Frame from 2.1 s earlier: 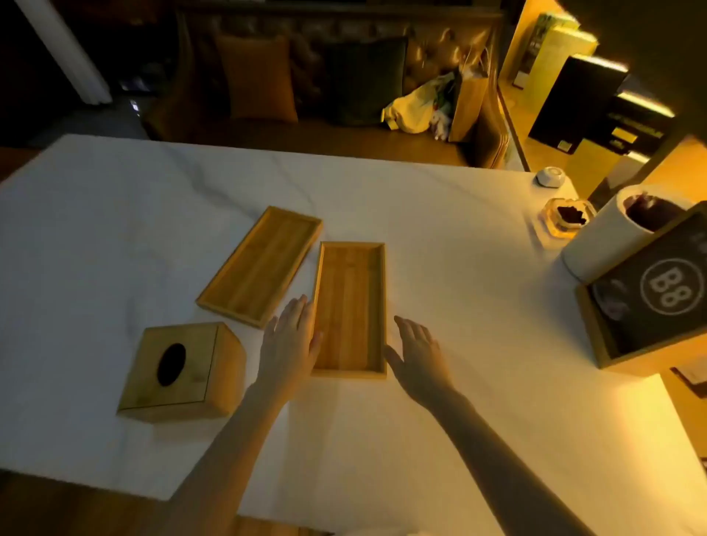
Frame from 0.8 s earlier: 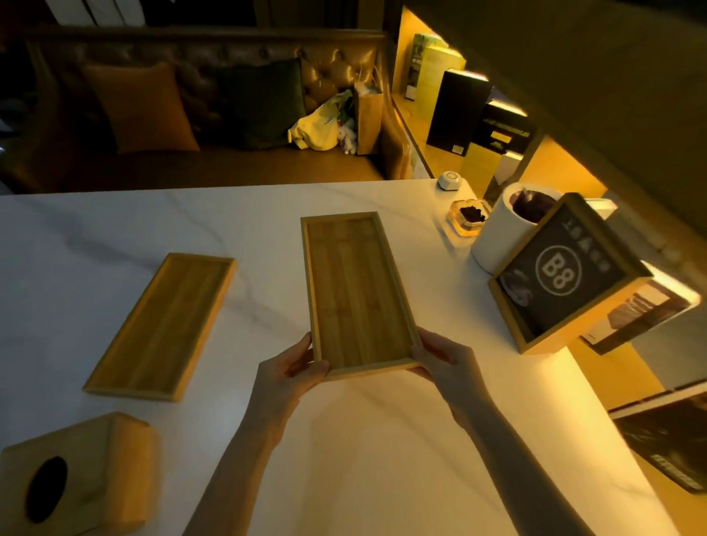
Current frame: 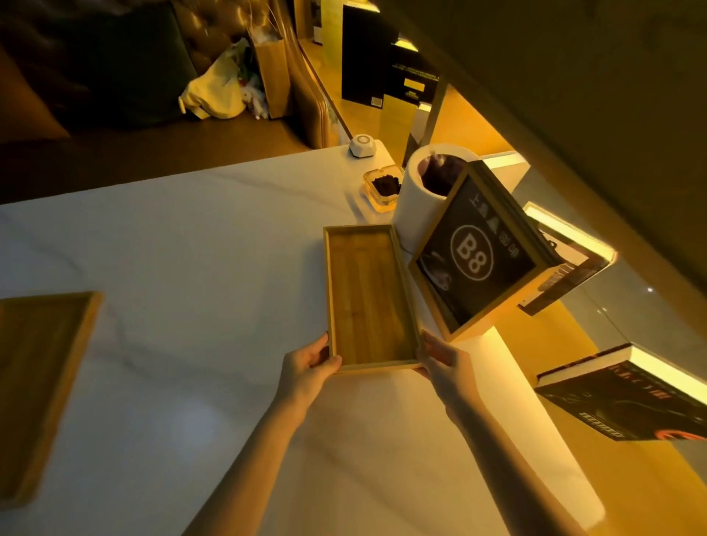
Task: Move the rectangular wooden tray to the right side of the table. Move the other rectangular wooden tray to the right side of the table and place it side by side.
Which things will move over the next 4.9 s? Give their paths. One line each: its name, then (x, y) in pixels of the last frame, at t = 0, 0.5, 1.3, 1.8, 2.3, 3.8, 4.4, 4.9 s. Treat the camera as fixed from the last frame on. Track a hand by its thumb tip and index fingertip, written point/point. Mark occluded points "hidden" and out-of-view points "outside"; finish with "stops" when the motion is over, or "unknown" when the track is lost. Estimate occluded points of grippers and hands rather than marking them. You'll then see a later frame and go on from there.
rectangular wooden tray: (368, 296) (369, 289) (369, 286) (377, 286) (380, 287) stops
rectangular wooden tray: (33, 387) (33, 387) (33, 387) (33, 387) (33, 387) (33, 387) (57, 381) (85, 349)
left hand: (341, 359)/(329, 333) (342, 346)/(329, 324) (353, 360)/(339, 335) (372, 373)/(353, 336) (379, 373)/(360, 335) outside outside outside
right hand: (420, 346)/(415, 333) (423, 337)/(420, 321) (404, 366)/(411, 342) (412, 369)/(420, 343) (421, 367)/(424, 346) (36, 427)/(66, 389) (8, 442)/(9, 422) (64, 420)/(69, 374)

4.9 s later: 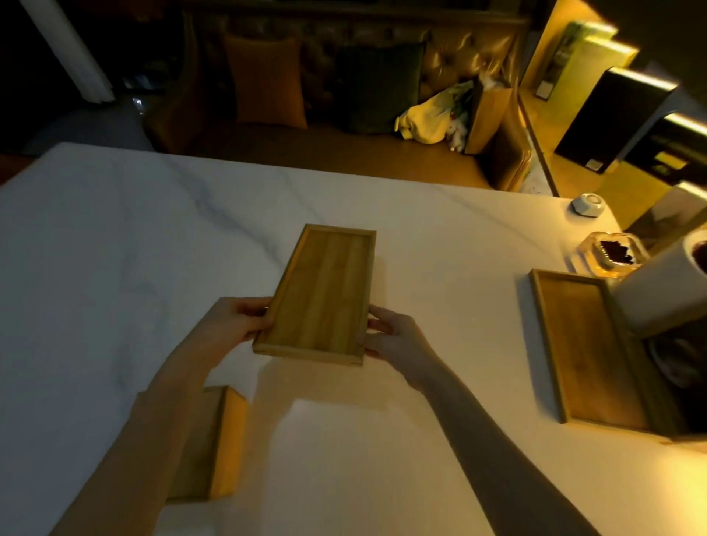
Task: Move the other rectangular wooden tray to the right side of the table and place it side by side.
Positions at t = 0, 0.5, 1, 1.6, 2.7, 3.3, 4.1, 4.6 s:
rectangular wooden tray: (323, 291) (434, 289) (476, 320) (476, 325) (486, 326) (496, 331) (501, 335) (502, 336)
left hand: (271, 320)/(278, 301) (395, 324)/(396, 301) (452, 343)/(451, 323) (450, 347)/(447, 326) (468, 398)/(445, 366) (491, 428)/(459, 383) (502, 432)/(469, 393) (481, 417)/(474, 402)
right hand: (357, 339)/(356, 307) (489, 354)/(492, 315) (538, 381)/(534, 347) (528, 380)/(520, 362) (519, 424)/(520, 405) (532, 438)/(533, 421) (552, 441)/(547, 422) (535, 420)/(532, 413)

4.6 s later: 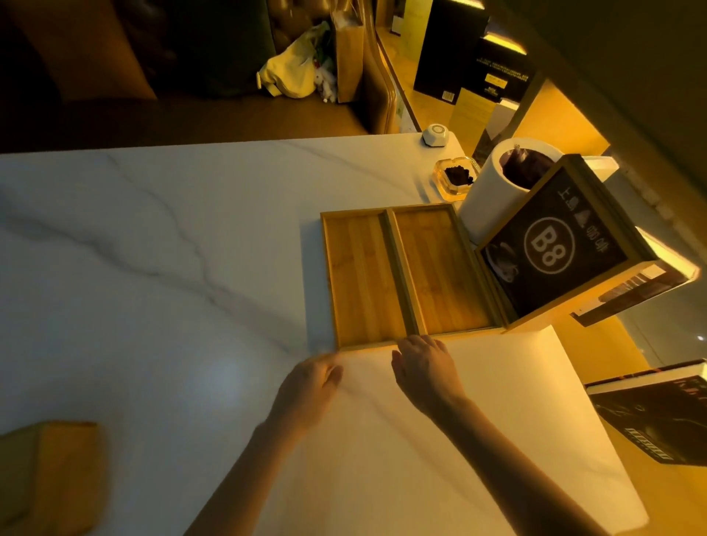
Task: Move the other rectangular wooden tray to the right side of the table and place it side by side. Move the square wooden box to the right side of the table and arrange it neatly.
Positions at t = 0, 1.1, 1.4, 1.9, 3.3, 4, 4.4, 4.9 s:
square wooden tissue box: (50, 480) (50, 480) (63, 467) (116, 396) (460, 394) (465, 394) (471, 391) (476, 391)
left hand: (342, 361)/(340, 348) outside outside outside (448, 411)/(434, 417) (495, 450)/(452, 399) (500, 466)/(454, 393) (473, 447)/(463, 376)
right hand: (391, 348)/(393, 343) (17, 484)/(53, 403) (8, 498)/(43, 424) (79, 405)/(103, 354) (520, 420)/(529, 392) (538, 411)/(545, 381) (532, 425)/(546, 407) (524, 440)/(560, 418)

